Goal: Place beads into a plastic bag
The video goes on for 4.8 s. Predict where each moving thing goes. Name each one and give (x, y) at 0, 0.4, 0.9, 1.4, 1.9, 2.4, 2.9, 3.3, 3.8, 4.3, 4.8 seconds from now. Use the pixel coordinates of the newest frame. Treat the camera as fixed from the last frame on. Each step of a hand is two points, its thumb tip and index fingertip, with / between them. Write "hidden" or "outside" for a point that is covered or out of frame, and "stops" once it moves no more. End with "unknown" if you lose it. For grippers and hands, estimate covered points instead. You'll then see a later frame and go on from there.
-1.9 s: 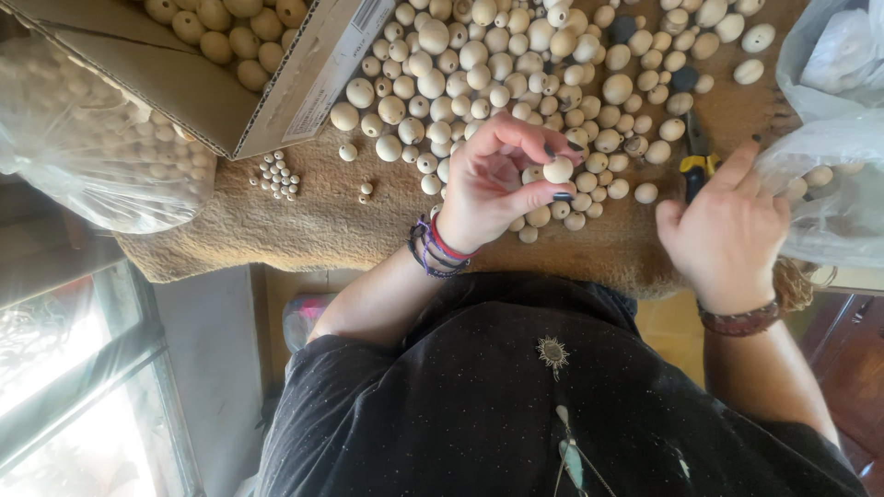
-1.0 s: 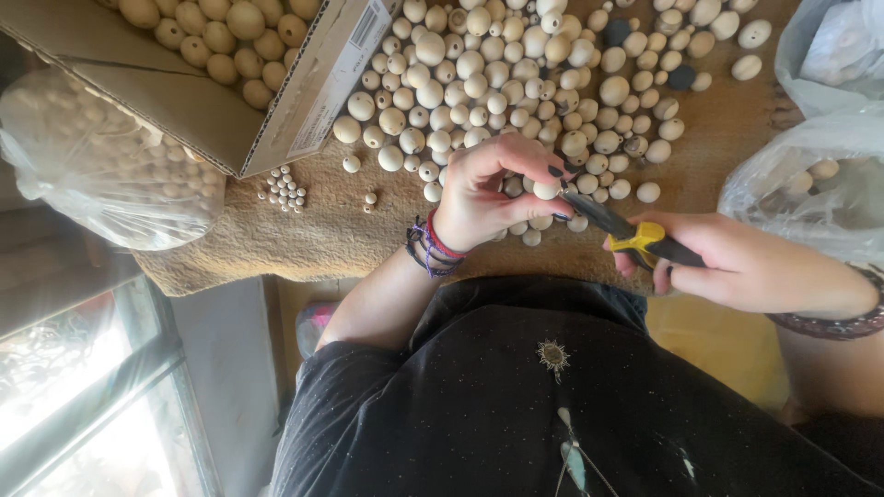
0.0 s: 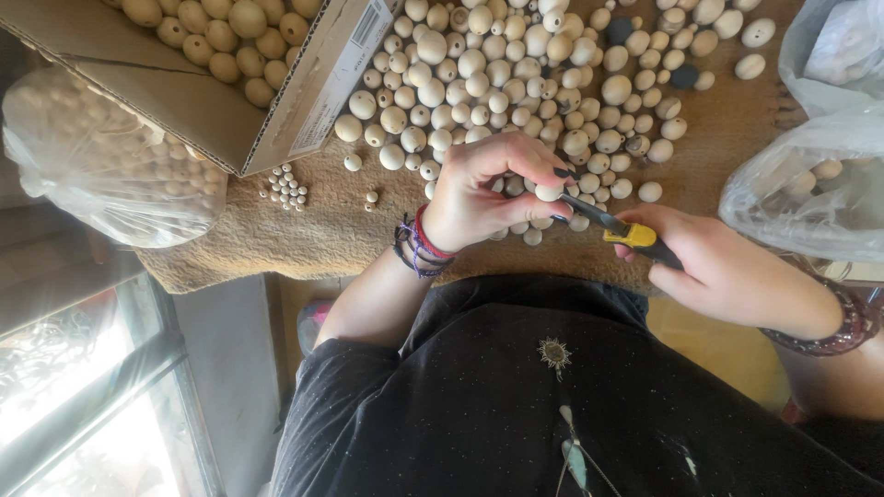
yellow and black pliers: (628, 233) (642, 221) (631, 230) (645, 208) (640, 225) (646, 209) (647, 219) (665, 203) (729, 146) (713, 140) (713, 140)
left hand: (564, 219)/(552, 186) (565, 216)/(562, 185) (562, 220)/(557, 187) (553, 216)/(560, 185) (569, 228)/(564, 190) (552, 217)/(567, 192) (560, 220)/(564, 190) (550, 139)/(573, 154) (599, 128)/(600, 170) (627, 145)/(657, 172) (623, 162)/(637, 136)
right hand: (649, 263)/(615, 226) (674, 240)/(656, 199) (655, 258)/(626, 213) (692, 213)/(670, 182) (666, 252)/(642, 204) (707, 204)/(672, 184) (684, 211)/(669, 196) (661, 238)/(672, 172) (694, 190)/(752, 137) (621, 197)/(638, 166) (629, 170)/(632, 156)

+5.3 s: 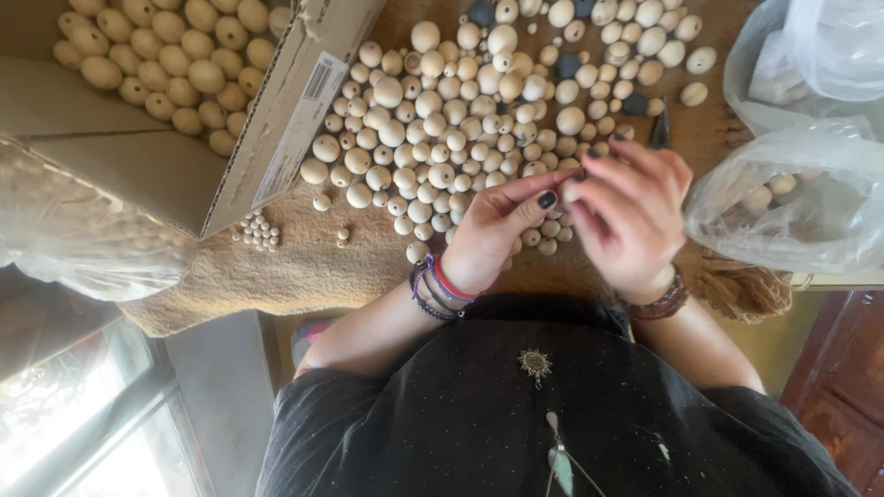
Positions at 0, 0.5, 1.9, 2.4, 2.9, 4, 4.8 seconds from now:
left hand: (549, 190)/(571, 168) (435, 183)/(461, 163) (537, 229)/(563, 212) (590, 248)/(620, 231) (518, 191)/(533, 177) (457, 148)/(458, 133) (542, 215)/(526, 183)
right hand: (570, 188)/(573, 181) (634, 86)/(616, 56) (591, 248)/(618, 219) (618, 260)/(613, 251) (736, 221)/(721, 200) (545, 251)/(538, 224) (560, 235)/(563, 195)

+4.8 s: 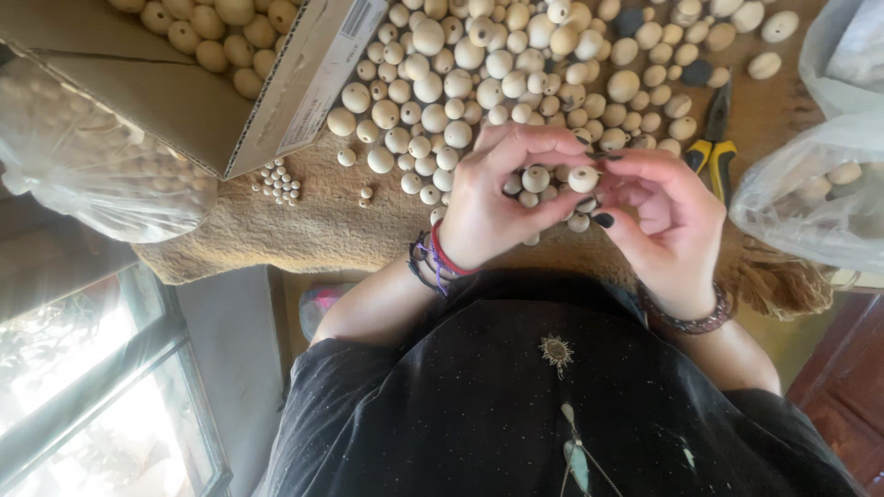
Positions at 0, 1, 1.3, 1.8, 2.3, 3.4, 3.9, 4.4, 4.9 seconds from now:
round wooden bead: (583, 178) (631, 202) (666, 183) (882, 186) hidden hidden hidden hidden hidden
round wooden bead: hidden hidden hidden hidden hidden hidden hidden (603, 200) (631, 209)
left hand: (585, 187)/(575, 149) (612, 195)/(598, 166) (584, 187)/(583, 140) (545, 165)/(537, 119) (441, 118)/(456, 96) (555, 209)/(564, 185) (521, 125)/(527, 104) (596, 213)/(593, 142) (611, 211)/(644, 191)
right hand: (603, 210)/(611, 166) (631, 213)/(660, 160) (688, 190)/(663, 161) (878, 204)/outside (657, 193)/(650, 175) (559, 210)/(558, 199) (844, 211)/(831, 179) (638, 214)/(663, 195) (631, 213)/(653, 197)

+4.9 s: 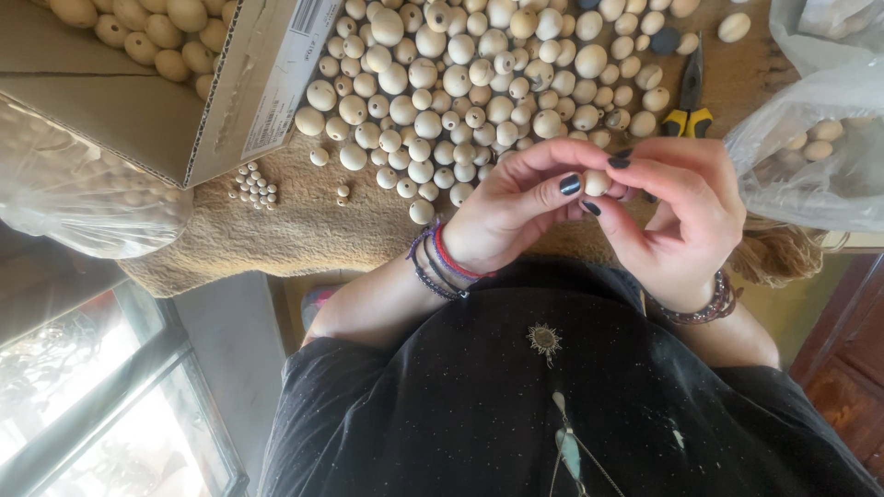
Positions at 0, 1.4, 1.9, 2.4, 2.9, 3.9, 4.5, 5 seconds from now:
left hand: (574, 186)/(606, 163) (468, 118)/(480, 93) (553, 210)/(568, 166) (550, 200)/(573, 173) (495, 153)/(495, 154) (526, 178)/(523, 148) (483, 135)/(482, 122) (489, 145)/(494, 133)
right hand: (597, 187)/(617, 169) (620, 168)/(620, 152) (572, 192)/(581, 166) (576, 198)/(578, 189) (824, 171)/(816, 152) (533, 185)/(528, 171) (729, 116)/(703, 120) (758, 96)/(820, 35)

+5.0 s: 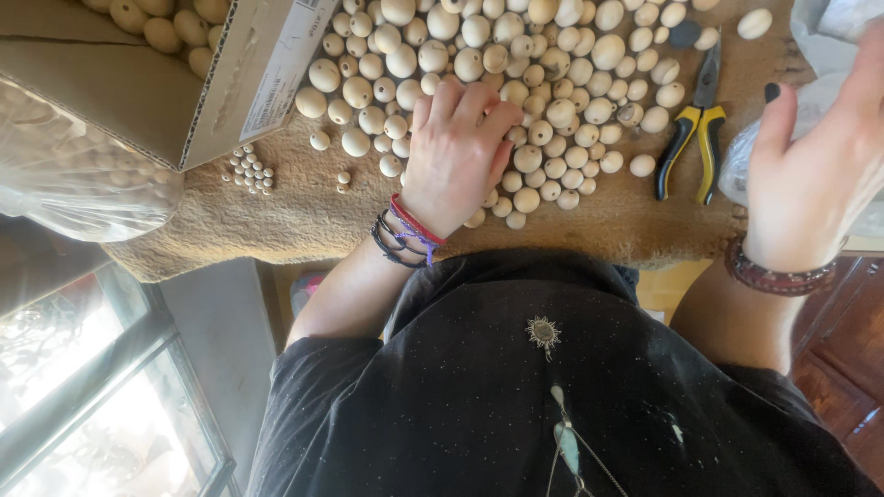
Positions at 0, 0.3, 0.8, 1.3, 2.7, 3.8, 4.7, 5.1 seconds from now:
round wooden bead: hidden hidden hidden hidden (576, 126) (630, 150) hidden hidden
left hand: (502, 132)/(510, 119) (546, 112)/(555, 94) (511, 65)/(530, 42) (540, 30)/(541, 10) (568, 146)/(578, 109) (609, 183)/(625, 126) (516, 52)/(533, 41) (538, 89)/(537, 61)
right hand: (787, 91)/(864, 28) (698, 112)/(692, 86) (642, 96)/(627, 76) (598, 40)/(575, 25) (817, 161)/(824, 130) (629, 144)/(644, 134) (833, 172)/(851, 125) (641, 177)/(636, 158)

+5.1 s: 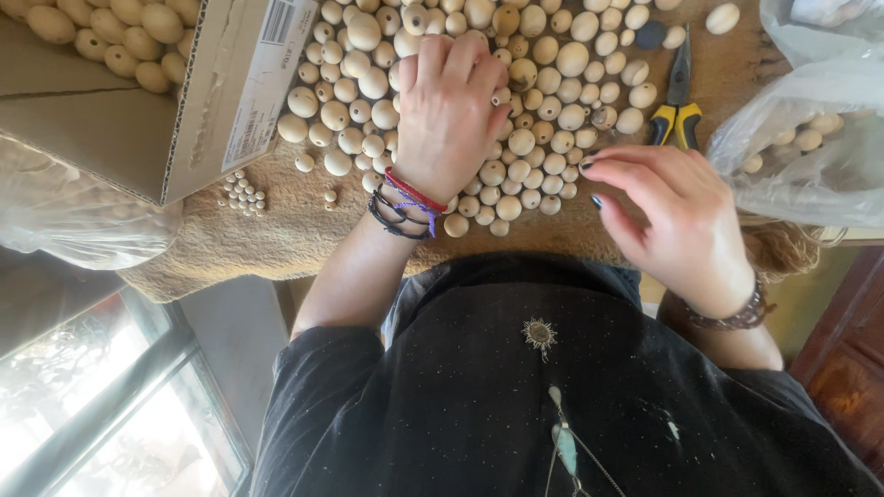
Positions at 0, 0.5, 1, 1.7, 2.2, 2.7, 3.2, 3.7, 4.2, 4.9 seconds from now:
wooden bead with dark mark: hidden hidden hidden hidden (557, 186) (570, 196) (588, 218) (601, 217) (589, 220) (593, 237)
left hand: (504, 107)/(495, 82) (563, 201)/(565, 132) (563, 200)/(567, 179) (499, 81)/(498, 65) (540, 199)/(558, 169) (541, 197)/(584, 174) (576, 243)/(578, 196) (595, 261)/(575, 201) (569, 227)/(583, 201) (562, 217)/(616, 235)
right hand: (603, 189)/(595, 171) (584, 193)/(612, 164) (573, 206)/(580, 193) (729, 157)/(702, 142) (570, 191)/(576, 161) (566, 196)/(576, 175) (584, 214)/(594, 200) (603, 238)/(615, 199) (583, 213)/(601, 195) (580, 248)/(592, 198)

